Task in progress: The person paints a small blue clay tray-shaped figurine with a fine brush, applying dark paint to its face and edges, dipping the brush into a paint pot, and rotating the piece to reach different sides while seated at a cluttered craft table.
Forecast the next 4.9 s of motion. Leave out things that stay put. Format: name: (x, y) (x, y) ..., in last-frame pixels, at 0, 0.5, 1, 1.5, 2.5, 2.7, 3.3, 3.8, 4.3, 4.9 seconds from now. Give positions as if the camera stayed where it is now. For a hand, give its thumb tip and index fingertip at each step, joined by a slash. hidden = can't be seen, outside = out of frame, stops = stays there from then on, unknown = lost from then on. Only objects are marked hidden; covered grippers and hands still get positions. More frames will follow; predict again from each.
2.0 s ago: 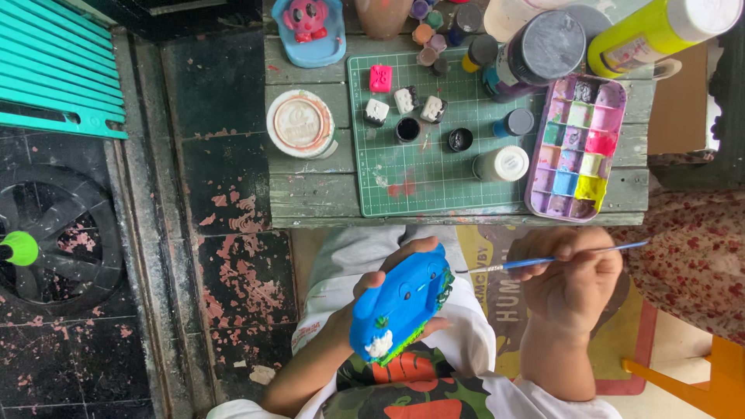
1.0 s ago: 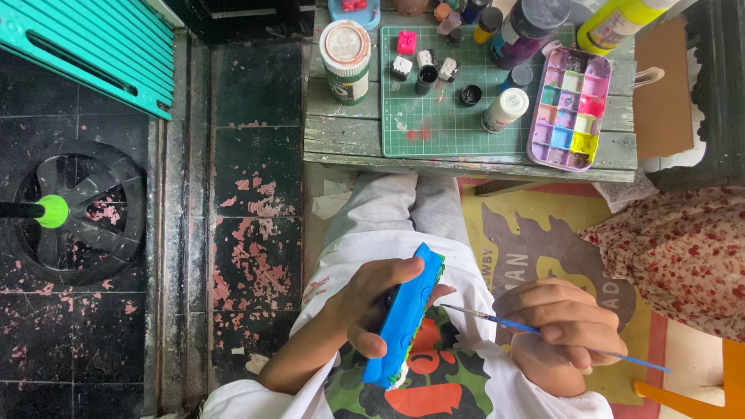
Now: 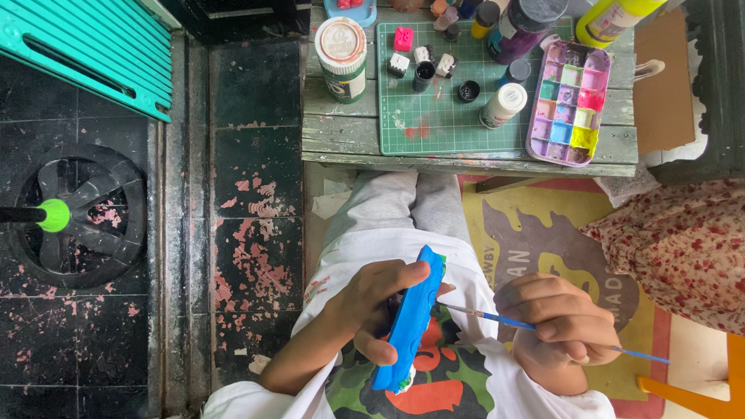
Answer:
blue clay tray figurine: (410, 319) (412, 317) (412, 317) (411, 316) (412, 316) (412, 315) (393, 301) stops
fine blue paintbrush: (552, 332) (553, 332) (551, 336) (551, 340) (553, 340) (552, 339) (580, 334) (539, 335) stops
left hand: (394, 358)/(422, 264) (397, 356)/(424, 264) (400, 352)/(425, 261) (399, 349)/(420, 260) (398, 351)/(422, 260) (393, 349)/(422, 261) (357, 261)/(431, 241) (373, 239)/(455, 272) (379, 234)/(449, 278) (425, 231)/(445, 321)
right hand: (580, 355)/(548, 325) (578, 356)/(547, 325) (573, 360)/(541, 330) (575, 368)/(545, 333) (579, 366)/(544, 332) (574, 364)/(539, 331) (622, 364)/(572, 329) (529, 347)/(515, 321) (525, 334)/(508, 315) (514, 334)/(503, 316)

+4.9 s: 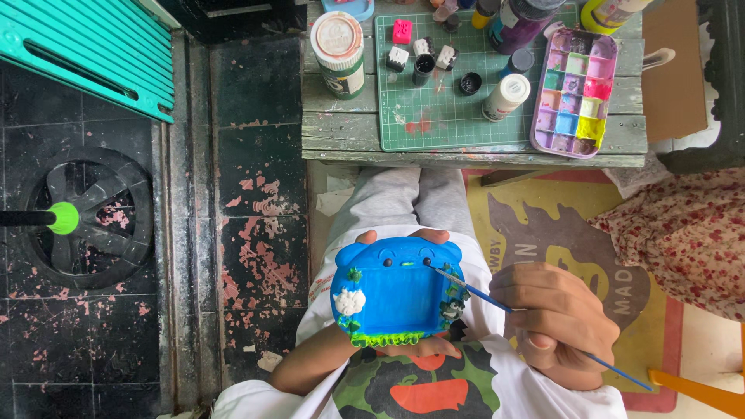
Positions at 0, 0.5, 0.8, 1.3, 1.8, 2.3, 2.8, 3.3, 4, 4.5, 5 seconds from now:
fine blue paintbrush: (542, 328) (549, 327) (553, 325) (548, 329) (547, 337) (571, 337) (576, 345) (566, 353) (565, 351) (568, 347) (596, 333)
left hand: (430, 226)/(451, 317) (391, 219)/(461, 271) (403, 222)/(456, 301) (377, 235)/(451, 245) (371, 239)/(443, 235) (409, 223)/(469, 300) (397, 237)/(469, 274) (395, 229)/(468, 261) (379, 239)/(452, 251) (378, 243)/(454, 244) (386, 241)/(465, 252)
right hand: (521, 329)/(509, 311) (549, 339)/(529, 311) (557, 337)/(536, 307) (528, 325)/(518, 309) (530, 330)/(519, 319) (586, 363)/(552, 329) (581, 359)/(546, 330) (560, 376)/(530, 331) (556, 371)/(533, 331) (554, 368)/(529, 326) (627, 365)/(565, 322)

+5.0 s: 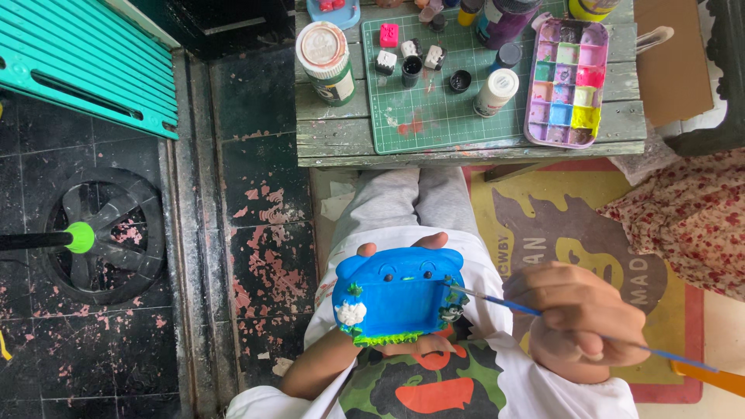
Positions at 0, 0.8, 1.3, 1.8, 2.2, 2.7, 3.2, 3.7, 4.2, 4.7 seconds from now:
blue clay tray figurine: (399, 297) (399, 291) (408, 282) (415, 304) stops
fine blue paintbrush: (580, 327) (571, 300) (577, 287) (575, 317) (547, 340) (546, 341) (508, 359) (510, 358) (528, 343) (529, 346)
left hand: (375, 244)/(454, 251) (375, 238)/(445, 236) (381, 214)/(461, 223) (404, 335)/(451, 249) (432, 366)/(445, 256) (380, 292)/(451, 258) (380, 287)/(455, 252) (414, 371)/(440, 268) (400, 361)/(439, 266) (389, 346)/(444, 280)
right hand: (609, 360)/(551, 317) (570, 307)/(548, 285) (605, 293)/(564, 278) (598, 339)/(558, 305) (558, 368)/(514, 320) (558, 377)/(511, 317) (497, 396)/(475, 330) (501, 396)/(478, 331) (523, 369)/(490, 323) (520, 378)/(489, 323)

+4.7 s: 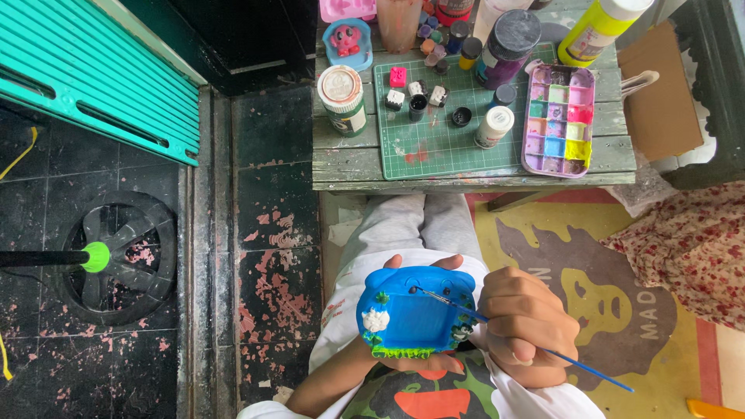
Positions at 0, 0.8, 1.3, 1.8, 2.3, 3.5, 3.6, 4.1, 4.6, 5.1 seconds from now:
blue clay tray figurine: (416, 311) (411, 307) (411, 306) (414, 299) (415, 296) (415, 295) (415, 295) (415, 297) (414, 297) (409, 261)
fine blue paintbrush: (524, 339) (560, 340) (549, 325) (534, 351) (517, 345) (521, 338) (521, 338) (525, 337) (531, 333) (520, 232)
left hand: (394, 344)/(446, 286) (407, 249)/(450, 286) (413, 250)/(457, 290) (406, 312)/(441, 279) (460, 331)/(451, 262) (466, 334)/(458, 271) (466, 335)/(462, 276) (465, 337)/(446, 265) (464, 337)/(455, 281) (338, 295)/(391, 211)
right hand: (515, 362)/(488, 322) (577, 357)/(530, 327) (561, 339)/(513, 315) (528, 379)/(497, 325) (498, 360)/(490, 316) (498, 348)/(494, 309) (499, 346)/(494, 309) (505, 343)/(498, 309) (514, 336)/(500, 308) (539, 241)/(515, 229)

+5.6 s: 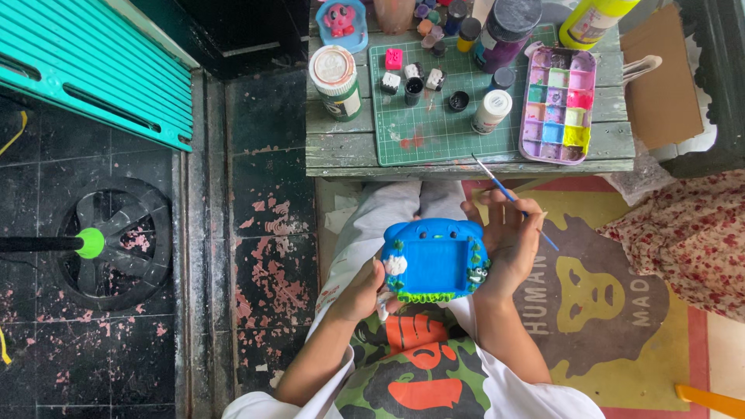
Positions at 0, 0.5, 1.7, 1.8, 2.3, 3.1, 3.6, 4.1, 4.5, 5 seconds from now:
fine blue paintbrush: (516, 203) (534, 254) (517, 317) (516, 317) (519, 321) (530, 324) (555, 276) (554, 274) (554, 273) (558, 278)
left hand: (371, 264)/(411, 236) (390, 280)/(407, 262) (400, 288)/(409, 271) (399, 287)/(410, 272) (400, 288)/(409, 268) (407, 296)/(413, 277) (409, 297)/(415, 270) (410, 299)/(414, 262) stops
right hand: (539, 221)/(514, 204) (557, 275)/(533, 254) (526, 335)/(497, 297) (521, 330)/(494, 296) (525, 334)/(495, 299) (544, 340)/(507, 305) (571, 283)/(534, 274) (566, 276)/(529, 270) (568, 275)/(532, 270) (574, 285)/(535, 276)

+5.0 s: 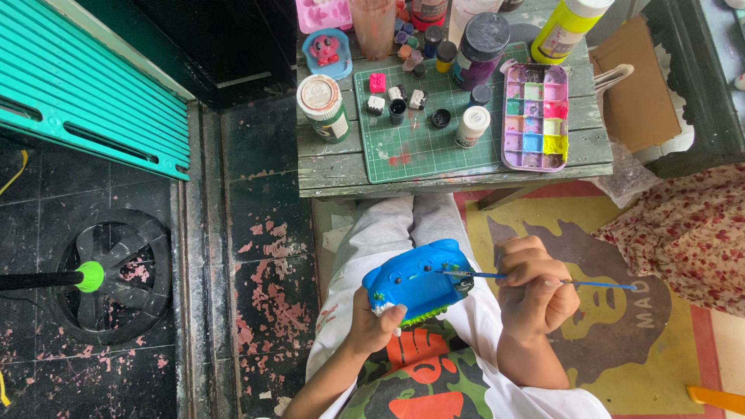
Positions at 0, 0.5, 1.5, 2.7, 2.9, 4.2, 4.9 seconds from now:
blue clay tray figurine: (417, 283) (414, 271) (397, 168) (401, 150) (400, 148) (387, 156) (388, 151)
fine blue paintbrush: (536, 279) (521, 268) (494, 178) (490, 103) (490, 102) (469, 83) (462, 74)
left hand: (401, 307)/(405, 277) (390, 277)/(399, 267) (373, 162)/(384, 158) (385, 160)/(388, 141) (386, 158)/(388, 139) (367, 164)/(374, 147) (369, 158)/(375, 142)
right hand: (550, 284)/(515, 279) (528, 266)/(506, 257) (490, 176)/(484, 171) (504, 99)/(476, 111) (504, 97)/(475, 109) (467, 78)/(454, 98) (456, 68)/(446, 89)

